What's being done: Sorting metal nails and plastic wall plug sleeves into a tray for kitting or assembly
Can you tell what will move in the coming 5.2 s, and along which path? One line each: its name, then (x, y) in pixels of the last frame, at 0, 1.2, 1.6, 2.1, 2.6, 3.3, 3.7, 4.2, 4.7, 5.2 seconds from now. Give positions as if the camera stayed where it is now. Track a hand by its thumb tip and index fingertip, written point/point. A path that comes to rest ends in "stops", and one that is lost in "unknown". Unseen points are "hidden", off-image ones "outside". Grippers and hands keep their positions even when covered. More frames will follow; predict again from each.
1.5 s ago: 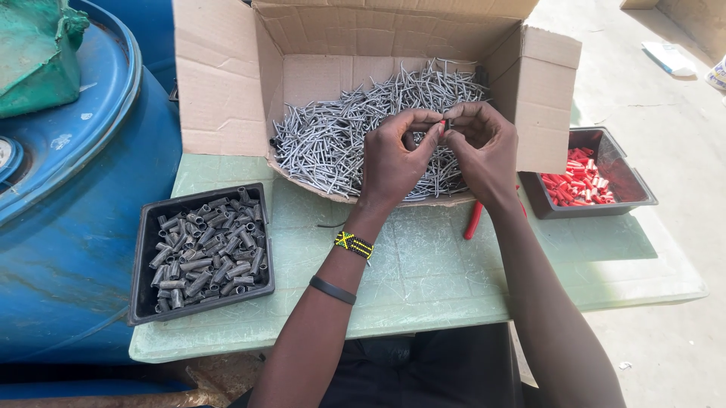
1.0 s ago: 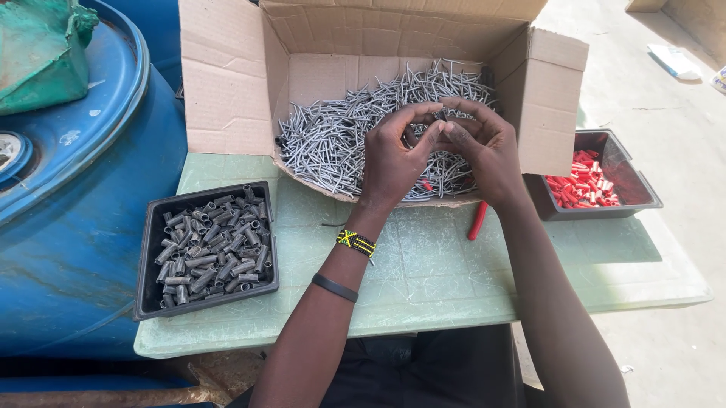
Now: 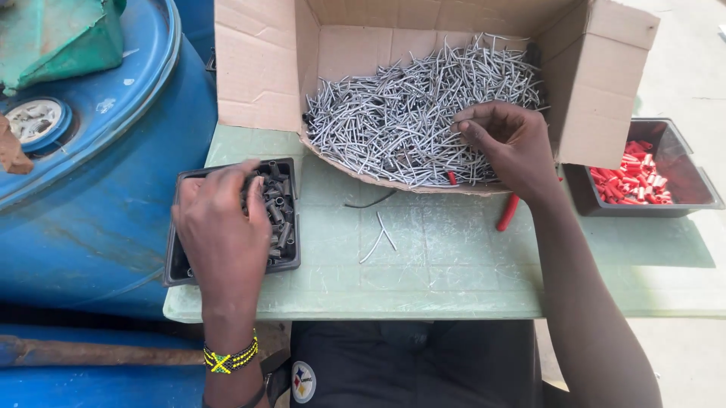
small red plastic plug: (451, 178) (483, 126) (579, 116) (712, 103) hidden hidden hidden hidden hidden hidden
dark grey plastic sleeve: hidden hidden hidden hidden hidden (520, 115) (333, 195) hidden hidden hidden
left hand: (257, 180)/(256, 164) (475, 127)/(478, 123) (479, 115)/(475, 110) (466, 134)/(466, 136) (478, 130)/(469, 116) (464, 139)/(473, 135) (483, 156)/(472, 144) (479, 148)/(482, 140) (455, 148)/(469, 143) (455, 147)/(467, 140)
right hand: (459, 125)/(455, 117) (512, 86)/(490, 95) (479, 99)/(487, 90) outside (492, 108)/(472, 110) (527, 117)/(512, 115) (341, 205)/(332, 185) (313, 175)/(302, 167) (537, 170)/(513, 178) (543, 168)/(514, 175)

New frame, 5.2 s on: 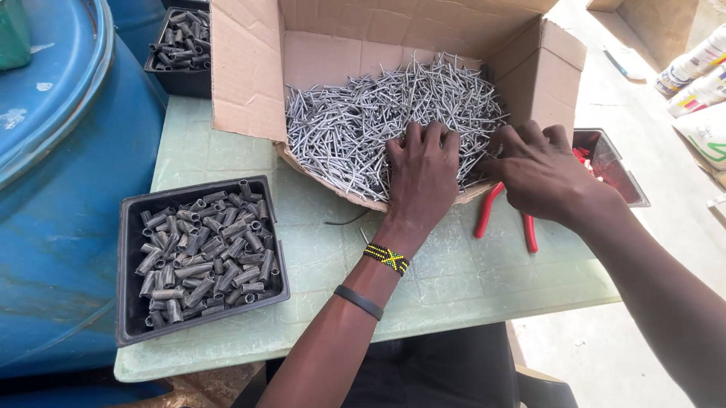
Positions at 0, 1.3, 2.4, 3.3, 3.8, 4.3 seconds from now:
left hand: (438, 158)/(450, 151) (443, 160)/(455, 147) (438, 158)/(450, 151) (437, 153)/(454, 151) (437, 163)/(452, 157) (436, 163)/(460, 162)
right hand: (517, 177)/(488, 182) (481, 161)/(489, 148) (279, 280)/(271, 270) (504, 172)/(500, 169) (486, 158)/(494, 154) (485, 120)/(491, 117)

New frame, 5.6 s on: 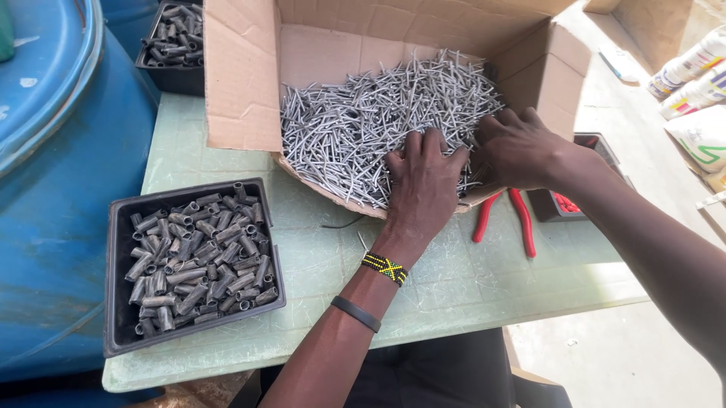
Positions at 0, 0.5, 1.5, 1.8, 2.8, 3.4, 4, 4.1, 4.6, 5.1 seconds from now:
dark grey plastic sleeve: hidden hidden hidden hidden hidden (494, 131) (340, 208) (295, 231) hidden hidden
left hand: (446, 168)/(457, 167) (446, 167)/(455, 169) (443, 163)/(464, 160) (461, 168)/(474, 120) (458, 162)/(460, 122) (459, 166)/(463, 127) (445, 166)/(454, 148) (445, 168)/(454, 151) (454, 175)/(453, 146) (447, 174)/(455, 153)
right hand: (479, 168)/(474, 174) (495, 160)/(490, 172) (491, 157)/(491, 158) (482, 115)/(492, 96) (492, 111)/(487, 104) (487, 140)/(483, 126) (334, 233)/(320, 204) (301, 248)/(275, 221) (421, 165)/(406, 152) (480, 169)/(495, 170)

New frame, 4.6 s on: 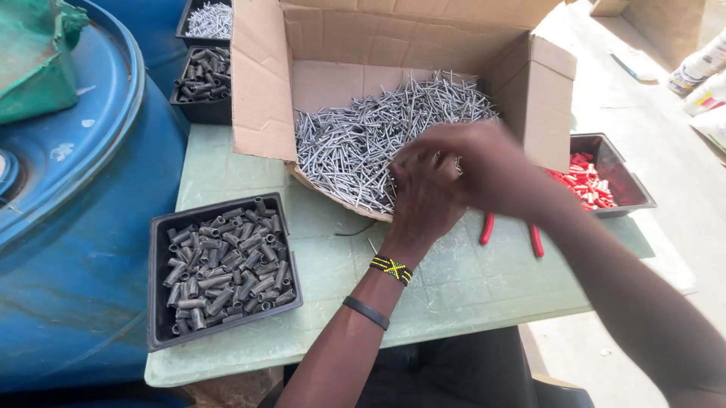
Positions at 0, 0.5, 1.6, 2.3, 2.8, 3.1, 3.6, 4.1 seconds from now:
dark grey plastic sleeve: hidden hidden hidden hidden hidden hidden (473, 127) (316, 289)
left hand: (454, 182)/(451, 156) (447, 182)/(453, 162) (448, 183)/(455, 168) (449, 182)/(457, 170) (449, 181)/(457, 170) (449, 181)/(456, 170) (452, 182)/(456, 170) (450, 180)/(452, 164)
right hand: (416, 175)/(402, 164) (481, 176)/(496, 176) (487, 176)/(490, 177) (487, 178)/(485, 176) (473, 175)/(478, 173) (484, 171)/(478, 167) (477, 139)/(473, 121) (322, 295)/(312, 288)

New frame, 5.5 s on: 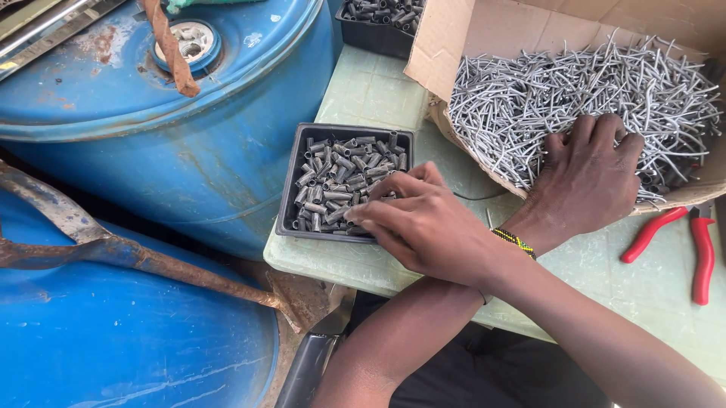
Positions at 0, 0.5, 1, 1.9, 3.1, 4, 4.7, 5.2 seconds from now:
left hand: (617, 176)/(622, 157) (627, 174)/(629, 154) (617, 175)/(630, 163) (616, 169)/(643, 153) (619, 169)/(628, 156) (620, 171)/(627, 160) (614, 177)/(629, 165) (619, 174)/(633, 164)
right hand: (367, 225)/(353, 217) (705, 146)/(702, 142) (655, 189)/(664, 188) (666, 168)/(665, 166) (349, 213)/(358, 212) (671, 165)/(680, 169) (674, 158)/(688, 147) (678, 155)/(694, 123)

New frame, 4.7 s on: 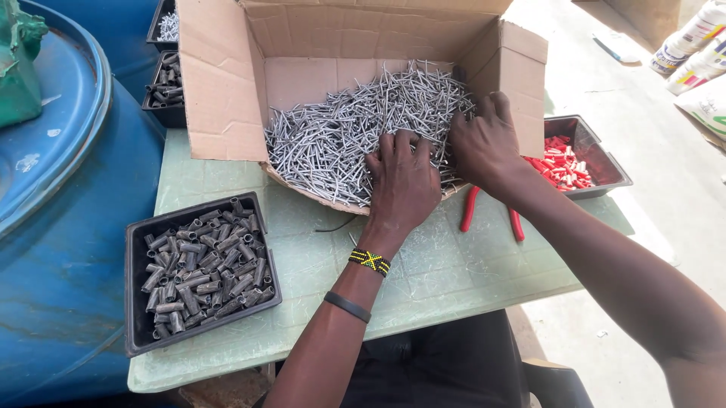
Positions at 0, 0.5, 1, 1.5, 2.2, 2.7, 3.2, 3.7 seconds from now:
right hand: (462, 142)/(467, 131) (455, 142)/(454, 116) (345, 131)/(338, 89) (201, 302)/(198, 302) (479, 141)/(471, 146) (483, 159)/(490, 156) (473, 143)/(481, 146) (479, 132)/(489, 131)

